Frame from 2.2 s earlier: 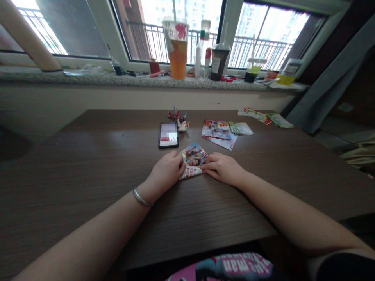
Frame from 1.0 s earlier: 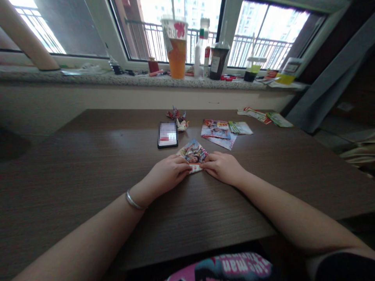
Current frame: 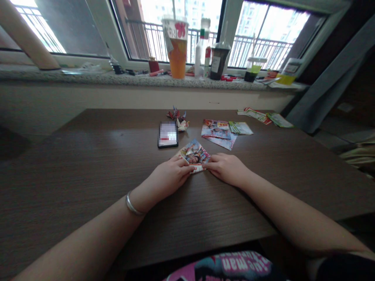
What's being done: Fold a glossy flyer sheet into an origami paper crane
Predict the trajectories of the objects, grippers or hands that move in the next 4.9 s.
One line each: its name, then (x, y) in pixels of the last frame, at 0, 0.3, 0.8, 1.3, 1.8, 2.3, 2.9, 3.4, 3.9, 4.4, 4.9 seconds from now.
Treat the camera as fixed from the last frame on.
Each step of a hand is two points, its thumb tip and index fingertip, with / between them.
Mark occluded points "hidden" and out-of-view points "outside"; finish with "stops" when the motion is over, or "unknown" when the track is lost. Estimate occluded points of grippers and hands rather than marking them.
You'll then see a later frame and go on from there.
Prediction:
left hand: (192, 173)/(198, 170) (192, 173)/(197, 170) (192, 176)/(198, 169) (194, 176)/(198, 170) (196, 179)/(202, 166) (196, 178)/(201, 168) (198, 180)/(201, 168) (197, 179)/(201, 169) (197, 180)/(201, 169) (194, 178)/(201, 169) (194, 178)/(200, 170)
right hand: (208, 169)/(202, 167) (206, 170)/(204, 169) (208, 169)/(204, 168) (211, 166)/(208, 168) (208, 164)/(205, 166) (212, 164)/(207, 164) (207, 167)/(205, 168) (215, 163)/(212, 166) (217, 160)/(213, 162) (209, 170)/(204, 170) (206, 170)/(201, 169)

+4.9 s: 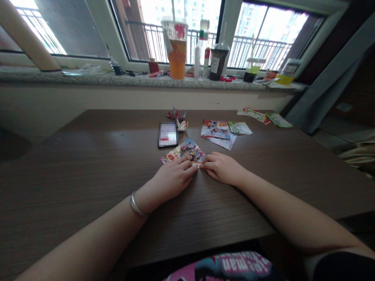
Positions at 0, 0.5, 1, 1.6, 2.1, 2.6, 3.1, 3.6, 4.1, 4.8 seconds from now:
partly folded glossy flyer: (189, 153) (191, 153) (191, 153) (191, 154) (190, 154) (190, 155) (190, 154) (190, 155) (193, 155) (197, 157)
left hand: (193, 177)/(199, 169) (192, 177)/(197, 167) (186, 175)/(189, 168) (179, 171)/(180, 170) (175, 171)/(178, 173) (171, 170)/(171, 174) (187, 172)/(192, 167) (184, 168)/(185, 168) (194, 169)/(193, 170) (185, 162)/(182, 165)
right hand: (204, 170)/(200, 168) (203, 171)/(201, 170) (204, 171)/(201, 170) (204, 171)/(201, 170) (206, 171)/(202, 169) (207, 170)/(203, 169) (205, 169)/(202, 168) (201, 168)/(202, 169) (201, 170)/(200, 170) (210, 165)/(210, 166)

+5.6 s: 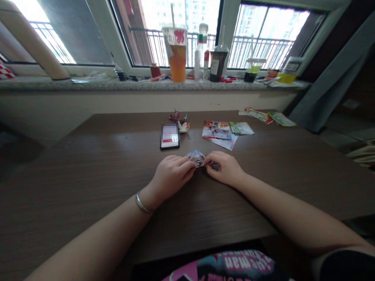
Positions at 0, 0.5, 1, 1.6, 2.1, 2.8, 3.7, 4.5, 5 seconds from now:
partly folded glossy flyer: (196, 158) (196, 161) (189, 158) (196, 162) (199, 165) (199, 167) (203, 163) (206, 165) (207, 165)
left hand: (194, 169)/(192, 169) (189, 168)/(188, 169) (181, 163)/(180, 165) (189, 174)/(195, 173) (191, 180)/(200, 180) (194, 180)/(198, 172) (194, 178)/(201, 165) (195, 176)/(204, 166) (195, 175)/(202, 174)
right hand: (209, 167)/(206, 167) (211, 168)/(209, 167) (219, 162)/(217, 161) (217, 161)/(213, 162) (215, 161)/(210, 159) (212, 176)/(208, 168) (213, 175)/(209, 176) (210, 167)/(209, 167) (210, 165)/(214, 166)

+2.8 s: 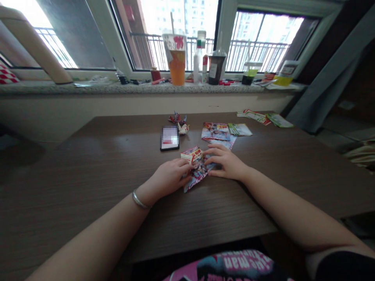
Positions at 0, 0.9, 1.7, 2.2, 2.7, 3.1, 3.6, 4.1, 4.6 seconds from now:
partly folded glossy flyer: (196, 165) (200, 162) (203, 163) (204, 164) (213, 163) (213, 162) (210, 162) stops
left hand: (191, 178)/(195, 171) (191, 176)/(198, 163) (193, 174)/(201, 164) (192, 173)/(199, 172) (193, 181)/(202, 177) (192, 182)/(204, 176) (192, 182)/(202, 177) (194, 180)/(201, 179) (191, 181)/(199, 173)
right hand: (208, 174)/(204, 166) (209, 173)/(206, 174) (207, 165)/(206, 166) (207, 164)/(211, 165) (215, 163)/(220, 164) (213, 161)/(219, 159) (203, 171)/(206, 169) stops

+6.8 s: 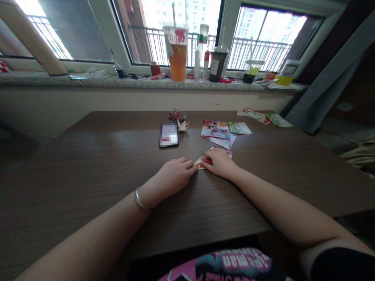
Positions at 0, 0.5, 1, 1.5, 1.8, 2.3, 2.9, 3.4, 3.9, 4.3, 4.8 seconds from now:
partly folded glossy flyer: (206, 158) (205, 158) (205, 160) (200, 160) (198, 158) (196, 158) stops
left hand: (189, 176)/(198, 170) (183, 173)/(188, 173) (182, 170)/(190, 169) (190, 174)/(196, 171) (194, 177)/(193, 176) (196, 180)/(198, 173) (196, 177)/(197, 163) (195, 177)/(197, 161) (196, 178)/(197, 162) (194, 178)/(196, 162) (195, 182)/(196, 164)
right hand: (202, 163)/(206, 163) (202, 164)/(206, 164) (201, 166)/(205, 165) (199, 170)/(199, 162) (200, 167)/(202, 164) (200, 167)/(202, 165) (199, 174)/(198, 173) (200, 175)/(198, 175) (203, 162)/(201, 161) (207, 157)/(204, 156) (207, 155)/(206, 152)

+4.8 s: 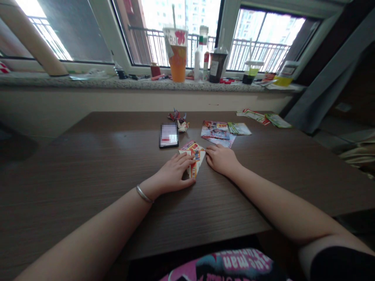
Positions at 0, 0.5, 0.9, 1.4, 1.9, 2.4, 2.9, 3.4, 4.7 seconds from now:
partly folded glossy flyer: (194, 157) (194, 157) (194, 157) (195, 158) (198, 158) (197, 161) (206, 155) (201, 157) (197, 156)
left hand: (195, 181)/(196, 163) (195, 181)/(197, 162) (195, 180)/(196, 162) (190, 181)/(198, 169) (192, 168)/(193, 168) (190, 166)/(189, 168) (179, 160)/(179, 162) (193, 166)/(192, 168) (183, 166)/(184, 168)
right hand: (207, 155)/(206, 152) (203, 165)/(204, 165) (200, 176)/(198, 178) (201, 170)/(196, 167) (201, 165)/(200, 165) (201, 165)/(201, 166) (213, 156)/(212, 158) (205, 160)/(203, 162) (210, 161)/(209, 162)

